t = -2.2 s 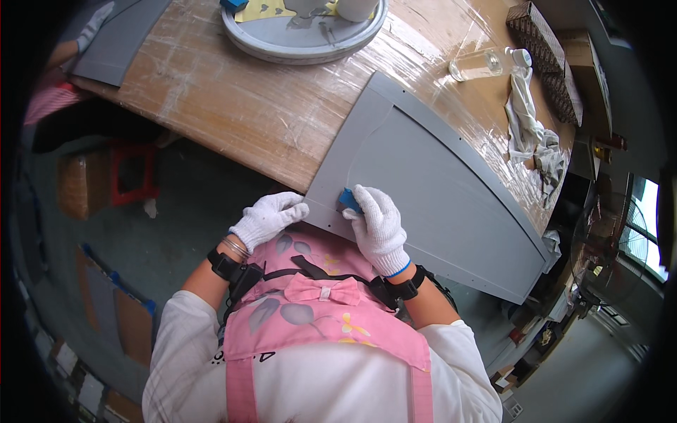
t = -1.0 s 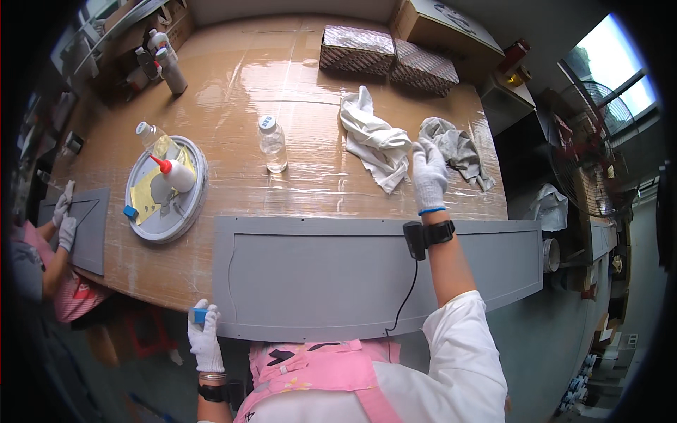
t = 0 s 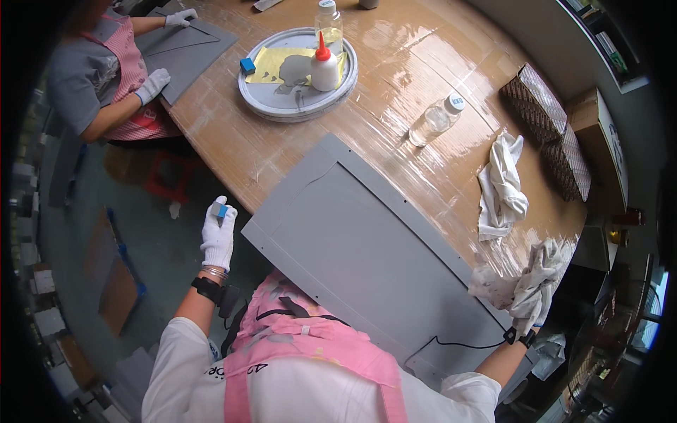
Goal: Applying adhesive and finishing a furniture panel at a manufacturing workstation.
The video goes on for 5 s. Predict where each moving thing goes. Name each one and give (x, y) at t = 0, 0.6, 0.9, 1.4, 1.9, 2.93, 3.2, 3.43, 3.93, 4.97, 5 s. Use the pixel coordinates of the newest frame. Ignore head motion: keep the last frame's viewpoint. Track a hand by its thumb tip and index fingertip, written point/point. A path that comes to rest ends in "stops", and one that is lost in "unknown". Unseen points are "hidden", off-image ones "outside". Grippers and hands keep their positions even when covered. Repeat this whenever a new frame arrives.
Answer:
blue sanding block: (219, 210) (252, 200) stops
stained grey-white rag: (526, 280) (400, 175) (387, 168) (360, 178) (319, 212) (322, 231) (321, 234) (315, 241) (314, 240) (331, 206) (328, 210)
left hand: (232, 211)/(223, 198) (258, 201)/(246, 185) stops
right hand: (547, 284)/(542, 274) (380, 179)/(395, 152) (371, 167)/(375, 151) (341, 185)/(338, 170) (301, 235)/(293, 219) (338, 204)/(356, 172) (320, 225)/(321, 201) (313, 228)/(307, 214) (309, 230)/(305, 219) (336, 185)/(342, 171) (332, 188)/(339, 174)

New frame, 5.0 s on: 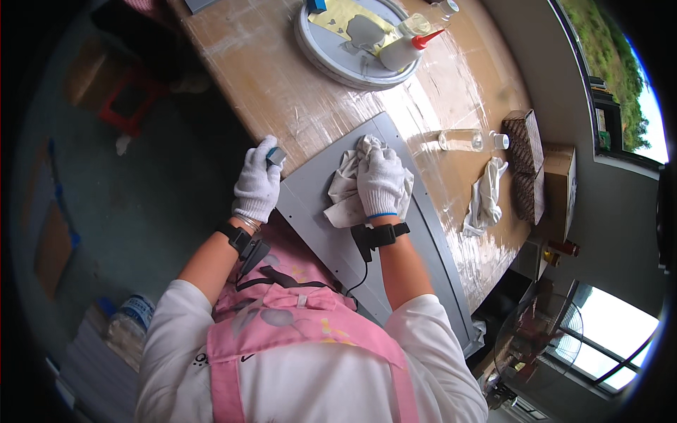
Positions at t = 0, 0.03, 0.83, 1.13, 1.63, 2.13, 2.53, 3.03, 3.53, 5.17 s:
blue sanding block: (276, 157) (275, 156) (276, 158) (277, 158) (275, 160) (275, 157) (273, 156) (272, 154) (271, 151) (366, 219)
stained grey-white rag: (358, 182) (353, 185) (369, 165) (380, 157) (388, 171) (389, 160) (381, 159) (356, 184) (424, 238) (481, 225)
left hand: (277, 162)/(272, 137) (276, 162)/(272, 138) (276, 164)/(272, 139) (277, 166)/(272, 139) (275, 166)/(270, 140) (277, 164)/(269, 138) (274, 162)/(267, 139) (273, 161)/(268, 137) (275, 157)/(268, 137) (306, 211)/(313, 172)
right hand: (366, 161)/(374, 149) (360, 164)/(369, 151) (381, 139)/(385, 137) (390, 139)/(390, 135) (394, 148)/(392, 144) (395, 136)/(393, 133) (391, 135)/(389, 126) (357, 165)/(356, 153) (441, 224)/(440, 213) (378, 215)/(366, 214)

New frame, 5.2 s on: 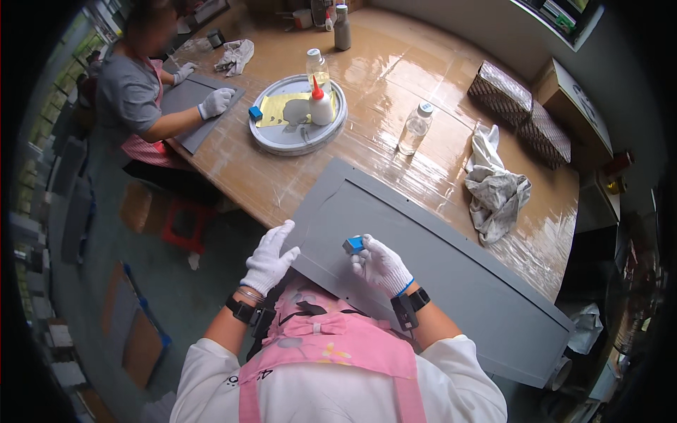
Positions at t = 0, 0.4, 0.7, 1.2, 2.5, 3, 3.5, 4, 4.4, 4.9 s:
blue sanding block: (353, 245) (403, 236) (412, 231) (411, 215) (345, 158) (354, 164) (419, 203) (427, 208) (482, 247) (514, 268)
left hand: (301, 254)/(294, 224) (290, 243)/(276, 230) (290, 243)/(276, 236) (287, 242)/(277, 243) (293, 246)/(287, 257) (292, 245)/(286, 256) (286, 245)/(281, 257) (280, 241)/(275, 253) (283, 255)/(256, 244) (328, 278)/(291, 275)
right hand: (363, 238)/(353, 241) (415, 230)/(409, 221) (423, 227)/(416, 220) (424, 209)/(415, 206) (346, 157)/(344, 144) (355, 160)/(357, 151) (419, 199)/(422, 188) (428, 207)/(430, 195) (484, 245)/(487, 232) (519, 265)/(518, 256)

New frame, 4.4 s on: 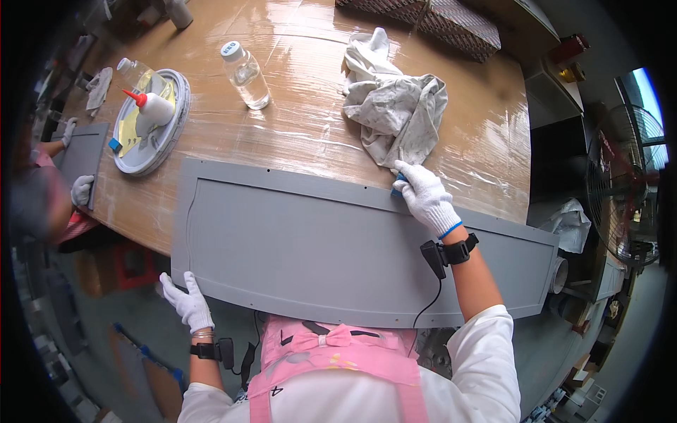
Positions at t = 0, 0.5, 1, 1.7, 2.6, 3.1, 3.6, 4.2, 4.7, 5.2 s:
blue sanding block: (399, 186) (457, 195) (416, 193) (470, 206) (547, 230) (553, 237) (554, 240) (548, 272) (536, 311) (530, 322)
left hand: (187, 275)/(162, 275) (233, 282)/(205, 290) (233, 283)/(203, 294) (238, 284)/(211, 297) (345, 302)/(311, 309) (339, 299)/(314, 307) (336, 296)/(311, 304) (328, 289)/(314, 301) (340, 284)/(319, 299) (328, 281)/(308, 293)
right hand: (401, 182)/(399, 165) (464, 191)/(460, 178) (417, 191)/(418, 171) (471, 206)/(471, 191) (551, 230)/(549, 220) (559, 233)/(558, 225) (559, 238)/(559, 233) (551, 271)/(552, 265) (538, 311)/(541, 305) (530, 324)/(535, 321)

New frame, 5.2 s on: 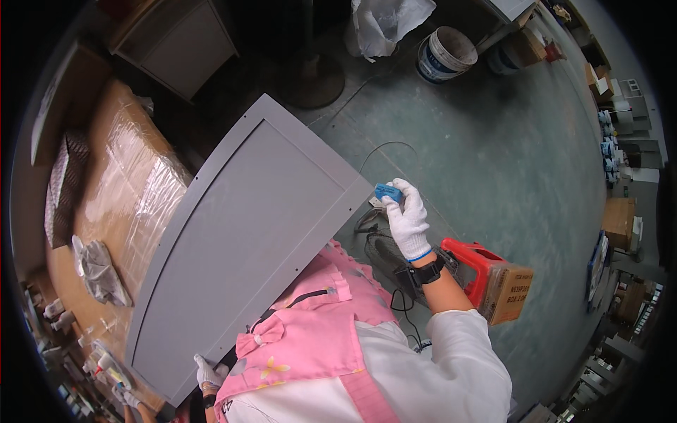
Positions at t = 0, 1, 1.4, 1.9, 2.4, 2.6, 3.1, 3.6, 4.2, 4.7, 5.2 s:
blue sanding block: (387, 194) (349, 235) (306, 280) (292, 295) (266, 318) (249, 336) (238, 353) (270, 319) (231, 357) (206, 383) (197, 391)
left hand: (197, 352)/(211, 360) (197, 357)/(209, 368) (195, 368)/(204, 379) (209, 381)/(216, 390) (226, 402)/(233, 411) (226, 403)/(233, 409) (198, 402)/(205, 406) (202, 408)/(208, 412) (212, 415)/(218, 418) (197, 412)/(202, 415) (195, 415)/(201, 415)
right hand: (388, 197)/(396, 181) (345, 240)/(355, 228) (303, 285)/(312, 277) (287, 299)/(297, 291) (262, 321)/(268, 315) (248, 337)/(252, 332) (235, 353)/(239, 349) (264, 320)/(277, 314) (227, 358)/(231, 354) (205, 382)/(205, 382) (196, 391)/(197, 390)

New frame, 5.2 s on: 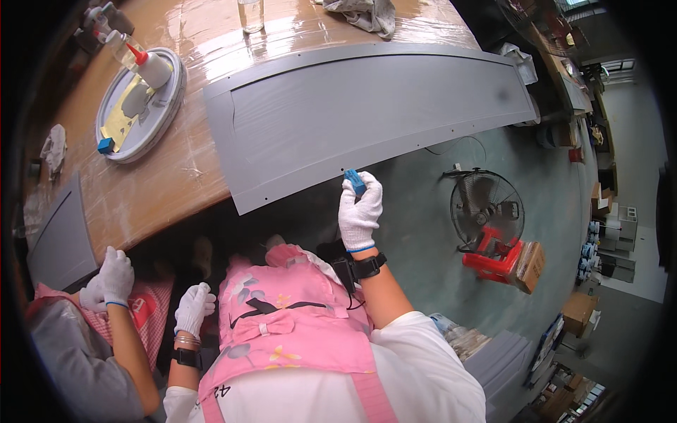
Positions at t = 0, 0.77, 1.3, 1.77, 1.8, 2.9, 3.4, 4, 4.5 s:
blue sanding block: (354, 182) (304, 201) (258, 220) (242, 229) (244, 228) (297, 201) (341, 135) (212, 258) (212, 267)
left hand: (203, 284)/(208, 290) (201, 289)/(207, 295) (201, 290)/(208, 294) (202, 291)/(208, 295) (202, 291)/(209, 295) (205, 286)/(212, 291) (255, 217)/(240, 199) (223, 250)/(220, 246) (222, 259)/(222, 257)
right hand: (347, 183)/(362, 178) (295, 205)/(309, 196) (255, 224)/(258, 212) (246, 232)/(244, 221) (245, 233)/(244, 221) (296, 205)/(299, 194) (361, 125)/(339, 136) outside (387, 9)/(388, 7)

